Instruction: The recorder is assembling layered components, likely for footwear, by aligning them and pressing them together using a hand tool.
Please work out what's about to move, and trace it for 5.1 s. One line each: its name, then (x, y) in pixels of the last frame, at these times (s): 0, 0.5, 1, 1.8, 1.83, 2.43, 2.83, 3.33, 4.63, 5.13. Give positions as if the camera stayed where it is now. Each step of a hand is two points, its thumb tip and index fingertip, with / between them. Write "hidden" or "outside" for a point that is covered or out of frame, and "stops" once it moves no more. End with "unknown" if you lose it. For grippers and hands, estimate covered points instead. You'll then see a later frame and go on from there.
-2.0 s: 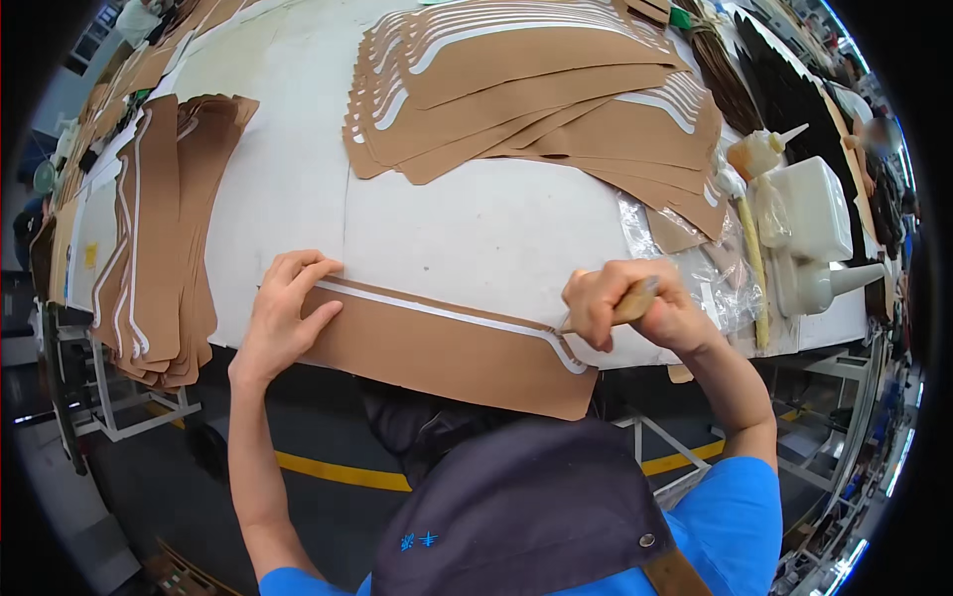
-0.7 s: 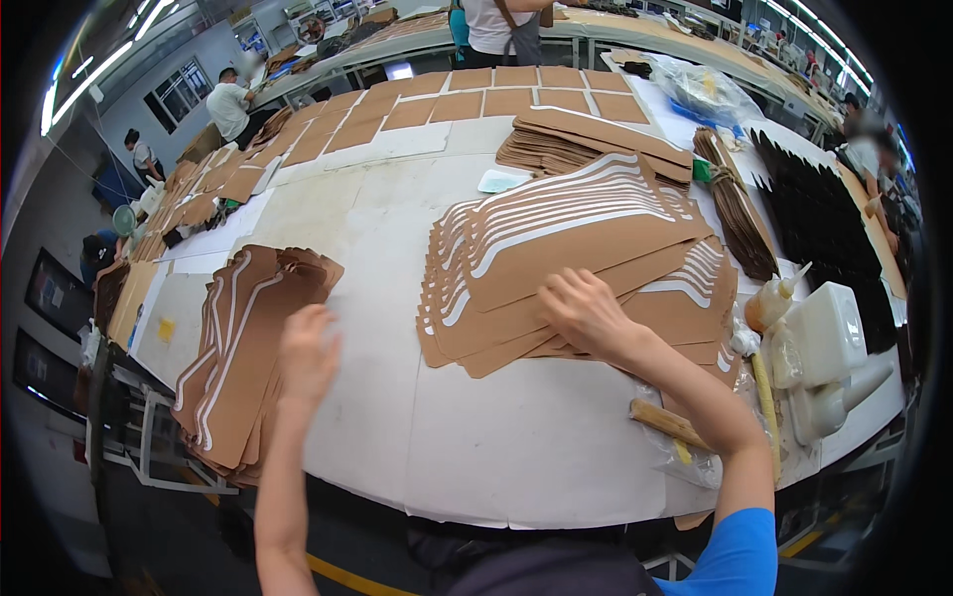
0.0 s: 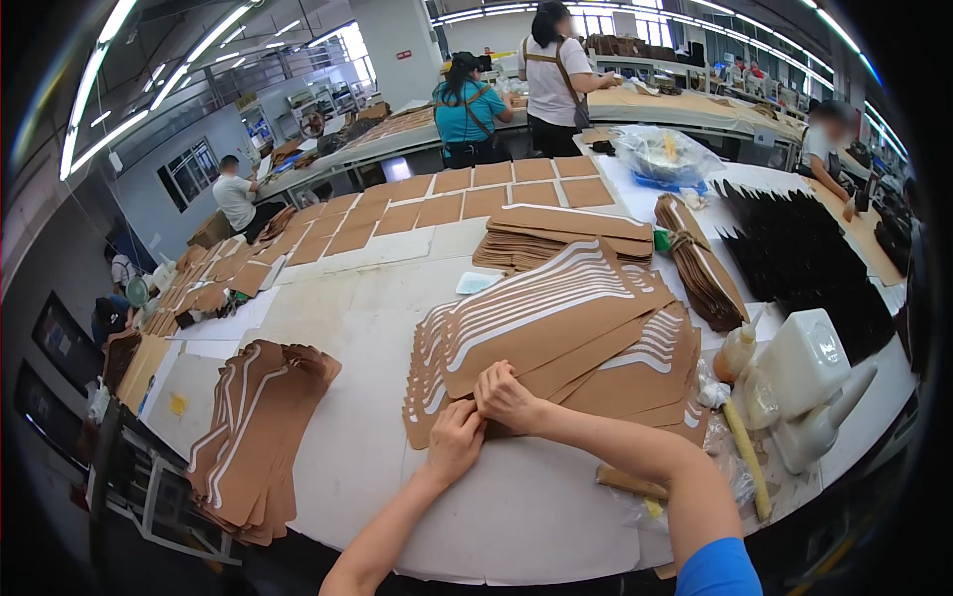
brown panel with white tape strip: (539, 328) (632, 258) (705, 222) (518, 503) (487, 515) (456, 517) (459, 529) (466, 528) (459, 521) (453, 521)
left hand: (483, 424)/(482, 413) (506, 384)/(487, 351) (503, 382)/(481, 344) (422, 422)/(466, 423) (421, 443)/(458, 444) (384, 491)/(388, 475) (536, 509)/(543, 495) (548, 518)/(551, 514) (529, 530)/(538, 515) (476, 533)/(484, 523)
right hand: (490, 394)/(496, 381) (677, 249)/(675, 244) (778, 148)/(769, 140) (443, 535)/(436, 522) (432, 542)/(425, 528) (547, 514)/(548, 492) (573, 523)/(574, 509) (568, 524)/(568, 519) (576, 530)/(556, 507) (592, 532)/(572, 513)

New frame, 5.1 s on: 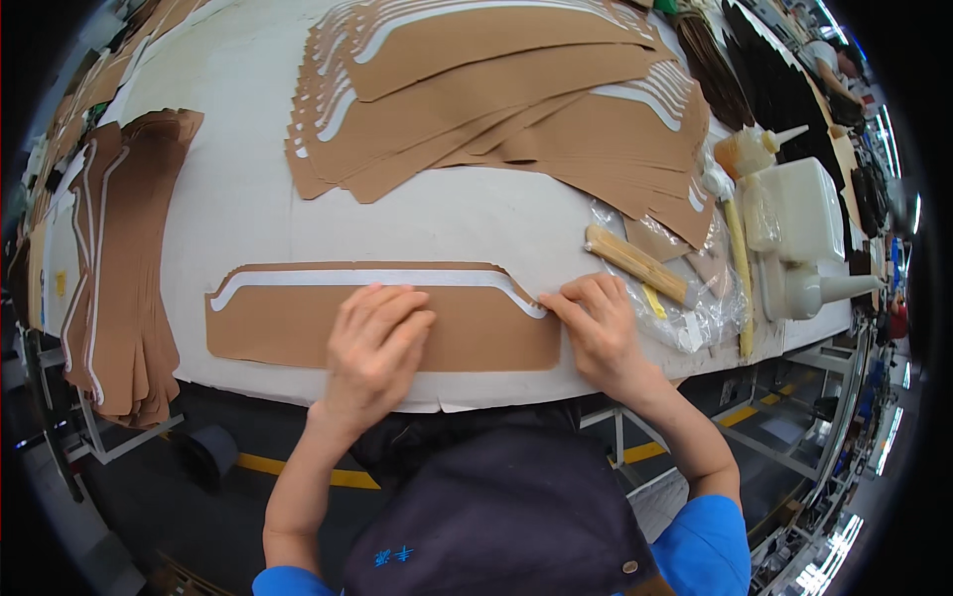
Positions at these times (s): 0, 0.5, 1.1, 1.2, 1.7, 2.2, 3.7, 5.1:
brown panel with white tape strip: (380, 316) (404, 333) (399, 339) (395, 341) (393, 337) (391, 335) (425, 328) (363, 340)
wooden tool with metal tip: (640, 265) (640, 265) (640, 265) (640, 265) hidden hidden hidden (580, 304)
left hand: (416, 334)/(427, 318) (286, 322)/(257, 288) (301, 327)/(283, 315) (310, 338)/(291, 322) (309, 340)/(284, 317) (300, 342)/(281, 318) (277, 325)/(271, 310) (470, 352)/(471, 319)
right hand: (574, 330)/(551, 302) (525, 276)/(508, 251) (321, 287)/(317, 280) (317, 294)/(313, 287) (315, 303)/(305, 301) (337, 291)/(304, 310) (493, 239)/(459, 213) (562, 330)/(520, 307)

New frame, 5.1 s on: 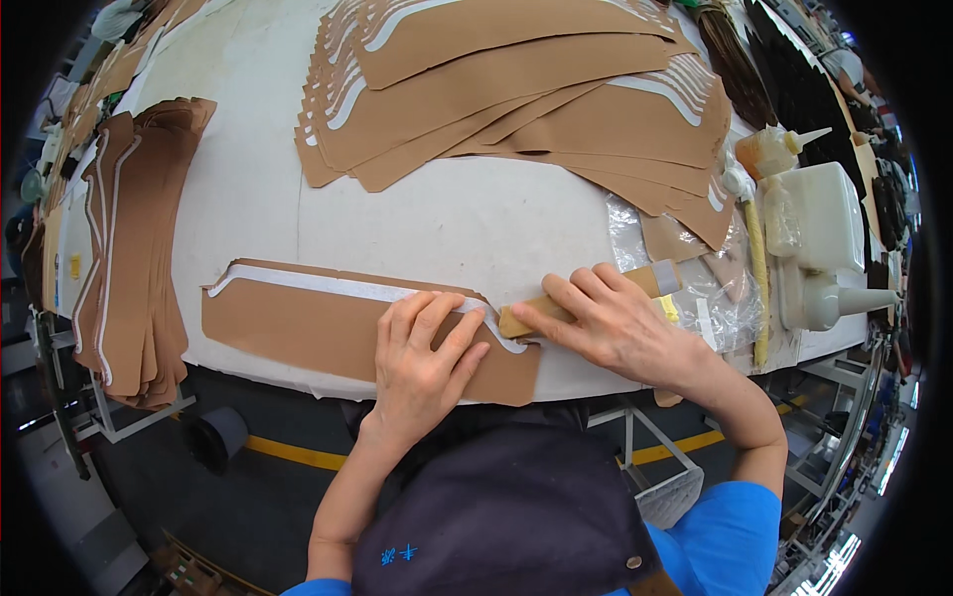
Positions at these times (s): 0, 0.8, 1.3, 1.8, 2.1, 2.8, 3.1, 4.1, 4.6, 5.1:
brown panel with white tape strip: (365, 328) (364, 331) (360, 333) (359, 333) (357, 332) (345, 336) (342, 336) (330, 339) (325, 339) (346, 365)
wooden tool with metal tip: (590, 299) (570, 272) (545, 249) (528, 230) (510, 217) (444, 209) (408, 207) (283, 209) (244, 209) (255, 240)
left hand: (475, 344)/(476, 311) (478, 354)/(483, 320) (480, 354)/(477, 318) (480, 355)/(474, 320) (479, 355)/(460, 318) (423, 345)/(411, 315) (402, 340)/(388, 309) (330, 320)/(295, 292) (299, 303)/(254, 281) (339, 337)/(294, 312)
right hand: (570, 326)/(527, 300) (550, 334)/(518, 308) (543, 320)/(509, 300) (533, 307)/(497, 292) (520, 301)/(486, 291) (478, 292)/(443, 289) (454, 287)/(417, 286) (352, 249)/(317, 268) (312, 237)/(270, 259) (340, 259)/(294, 284)

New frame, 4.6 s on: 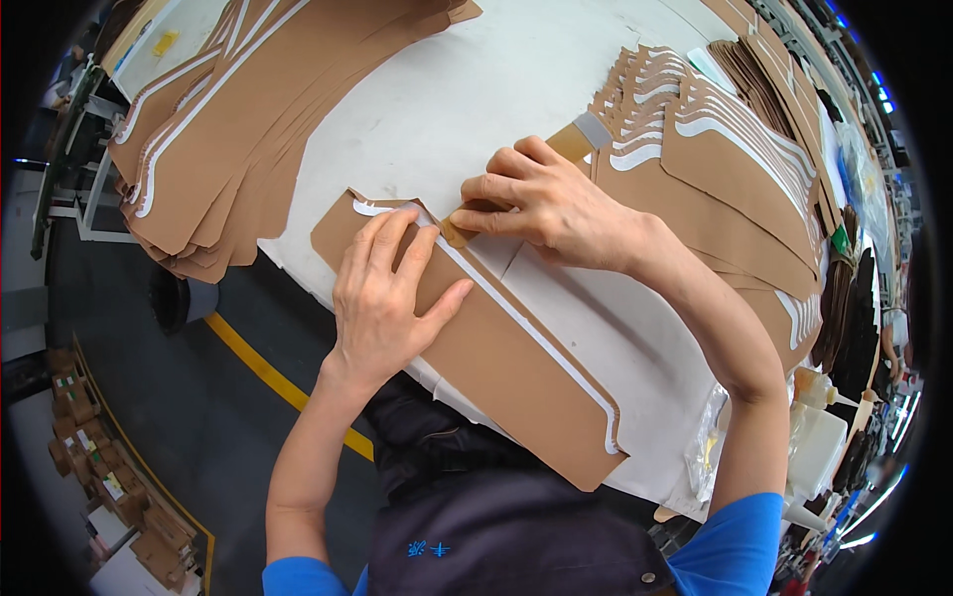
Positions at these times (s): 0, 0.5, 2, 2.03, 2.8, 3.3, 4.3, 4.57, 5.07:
brown panel with white tape strip: (469, 340) (481, 379) (485, 381) (487, 383) (493, 393) (510, 394) (301, 70) (297, 85) (291, 99)
wooden tool with metal tip: (529, 179) (545, 233) (556, 216) (574, 226) (572, 390) (730, 479) (727, 421) (732, 436) (732, 436)
left hand: (453, 282)/(427, 229) (478, 343)/(459, 297) (456, 323)/(440, 287) (456, 324)/(440, 287) (437, 302)/(429, 273) (453, 316)/(481, 280) (240, 110)/(236, 110) (229, 113)/(232, 110) (231, 150)/(224, 126)
right hand: (511, 231)/(461, 222) (532, 277)/(478, 269) (521, 239)/(487, 192) (536, 246)/(506, 197) (569, 307)/(511, 352) (748, 502)/(702, 474) (726, 381)/(749, 361) (719, 266)/(735, 251) (703, 191)/(704, 165)

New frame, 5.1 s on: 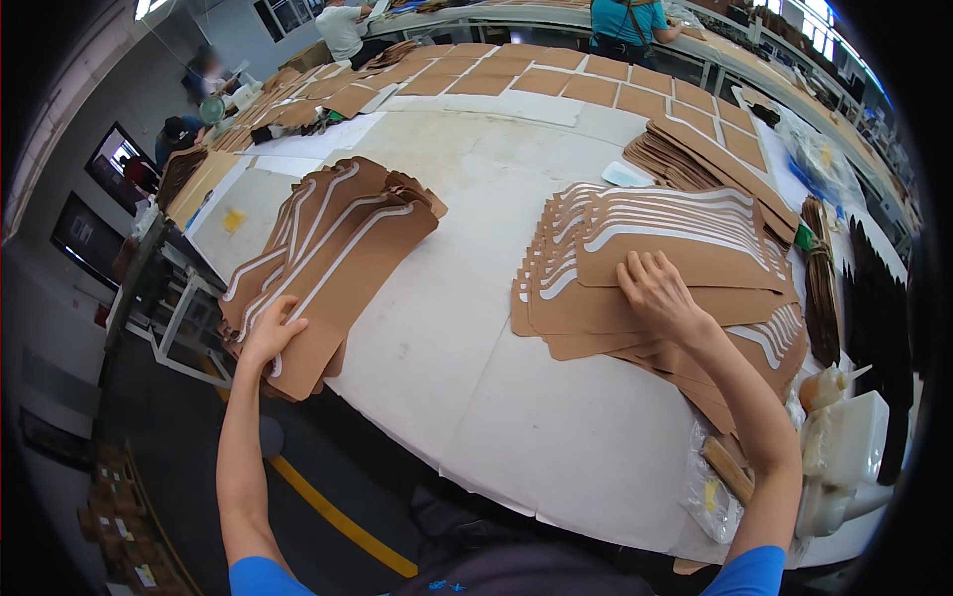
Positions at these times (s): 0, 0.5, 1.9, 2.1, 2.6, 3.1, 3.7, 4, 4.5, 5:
brown panel with white tape strip: (682, 261) (685, 259) (598, 438) (543, 446) (520, 447) (535, 455) (539, 456) (544, 457) (541, 447) (535, 445)
left hand: (302, 320)/(295, 302) (425, 324)/(424, 305) (589, 391)/(595, 384) (502, 432)/(529, 403) (597, 445)/(612, 415) (623, 466)/(629, 460) (622, 467)/(629, 468) (619, 469)/(627, 473) (591, 480)/(611, 470) (592, 476)/(615, 464)
right hand: (638, 283)/(628, 263) (629, 278)/(630, 273) (575, 482)/(577, 466) (561, 404)/(572, 373) (622, 468)/(630, 445) (639, 480)/(640, 476) (639, 485)/(637, 477) (638, 495)/(636, 481) (639, 494)/(636, 468) (633, 505)/(637, 471)

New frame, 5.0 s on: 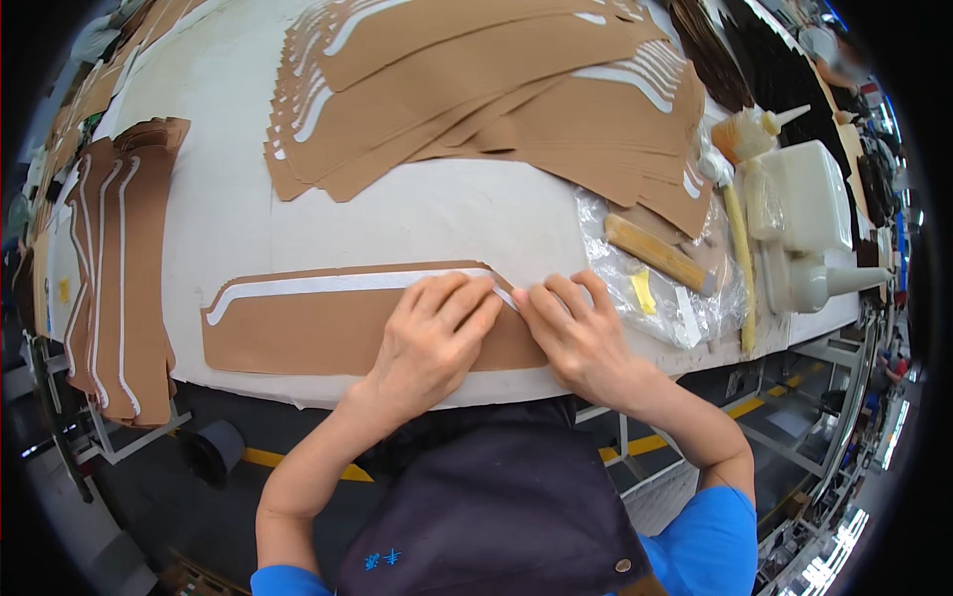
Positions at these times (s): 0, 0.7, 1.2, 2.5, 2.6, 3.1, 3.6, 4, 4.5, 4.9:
brown panel with white tape strip: (372, 322) (384, 332) (383, 329) (372, 333) (370, 335) (375, 337) (387, 329) (381, 322) (353, 324) (348, 335)
wooden tool with metal tip: (660, 255) (660, 255) (660, 255) (660, 255) (660, 255) (660, 255) (660, 255) (642, 239) (581, 267) (575, 290)
left hand: (471, 323)/(490, 297) (265, 327)/(242, 298) (283, 322)/(266, 312) (283, 339)/(264, 309) (283, 339)/(264, 309) (284, 342)/(267, 311) (258, 332)/(246, 309) (205, 324)/(203, 313) (465, 325)/(462, 293) (468, 354)/(467, 315)
right hand: (546, 336)/(527, 294) (527, 290)/(515, 270) (295, 302)/(291, 292) (309, 291)/(281, 311) (310, 288)/(280, 306) (327, 283)/(289, 306) (370, 283)/(316, 268) (655, 255)/(659, 223) (575, 281)/(524, 252) (544, 337)/(507, 313)

